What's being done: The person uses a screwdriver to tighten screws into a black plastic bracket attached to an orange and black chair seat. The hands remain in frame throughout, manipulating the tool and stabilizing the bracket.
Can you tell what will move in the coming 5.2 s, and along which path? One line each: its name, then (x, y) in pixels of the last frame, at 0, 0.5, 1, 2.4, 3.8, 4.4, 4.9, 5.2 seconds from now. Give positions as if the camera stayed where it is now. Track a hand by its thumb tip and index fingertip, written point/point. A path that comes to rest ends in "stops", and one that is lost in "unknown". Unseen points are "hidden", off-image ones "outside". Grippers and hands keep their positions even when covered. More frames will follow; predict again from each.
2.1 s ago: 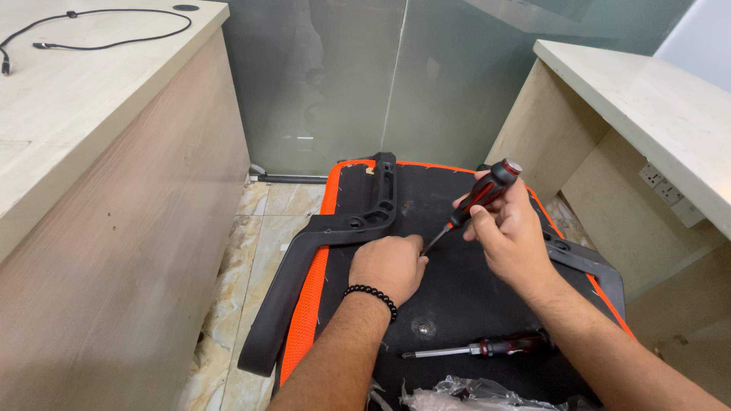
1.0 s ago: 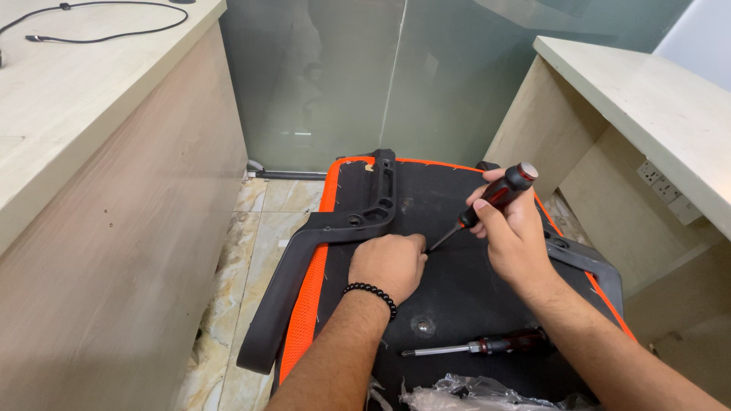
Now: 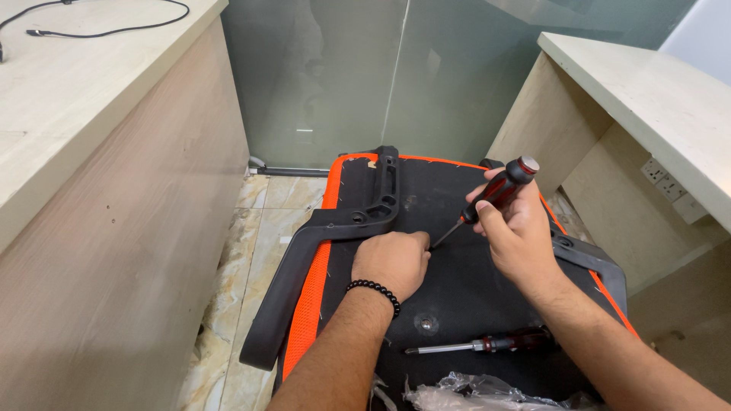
right hand: (483, 204)/(491, 176) (476, 202)/(489, 178) (471, 202)/(487, 178) (475, 200)/(491, 180) (471, 206)/(485, 184) stops

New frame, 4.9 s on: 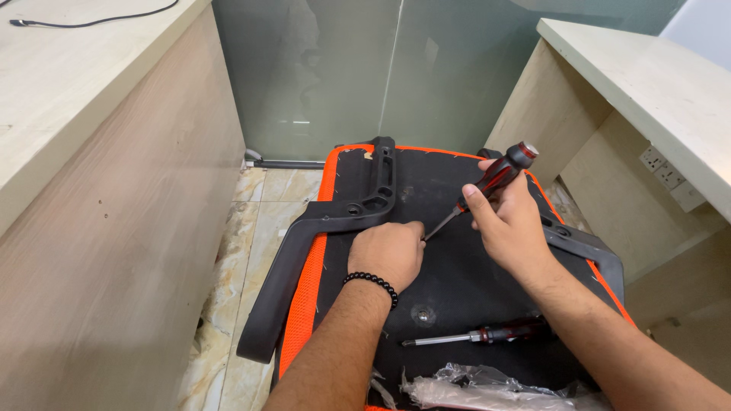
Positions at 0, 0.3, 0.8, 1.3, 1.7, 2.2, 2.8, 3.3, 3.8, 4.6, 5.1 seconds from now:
red and black screwdriver: (485, 184) (484, 185) (489, 184) (487, 183) (493, 181) (494, 171) (487, 162) (483, 165) (483, 167) (487, 163) (487, 160)
left hand: (423, 242)/(414, 242) (421, 240)/(414, 241) (421, 239)/(412, 241) (423, 240)/(414, 240) (406, 226)/(400, 221) (411, 204)/(414, 199) (405, 173)/(397, 172) (400, 184)/(397, 177) (405, 188)/(403, 185) (392, 181)/(398, 179) (394, 192)/(399, 186)
right hand: (472, 194)/(487, 171) (466, 192)/(486, 168) (475, 181)/(495, 162) (476, 184)/(488, 168) (487, 184)/(493, 163) (489, 172)/(496, 154) (483, 164)/(491, 148) (480, 167)/(488, 149) (478, 169)/(487, 153) (483, 166)/(493, 151) (483, 162)/(493, 146)

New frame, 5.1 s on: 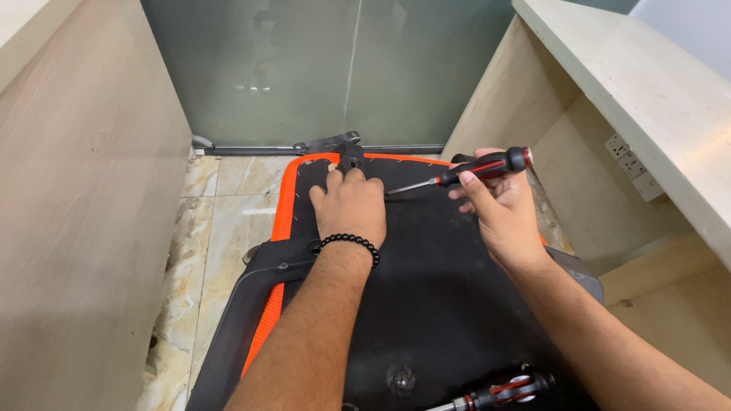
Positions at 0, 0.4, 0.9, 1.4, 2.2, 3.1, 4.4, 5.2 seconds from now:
red and black screwdriver: (471, 172) (470, 172) (472, 170) (462, 161) (454, 153) (440, 144) (448, 147) (450, 150)
left hand: (367, 206)/(374, 198) (370, 209)/(377, 202) (380, 215)/(382, 206) (373, 211)/(375, 202) stops
right hand: (467, 176)/(478, 155) (466, 175)/(477, 156) (468, 174)/(478, 154) (456, 166)/(469, 143) (443, 159)/(457, 135) (429, 150)/(442, 125) (447, 151)/(452, 117) (452, 153)/(454, 118)

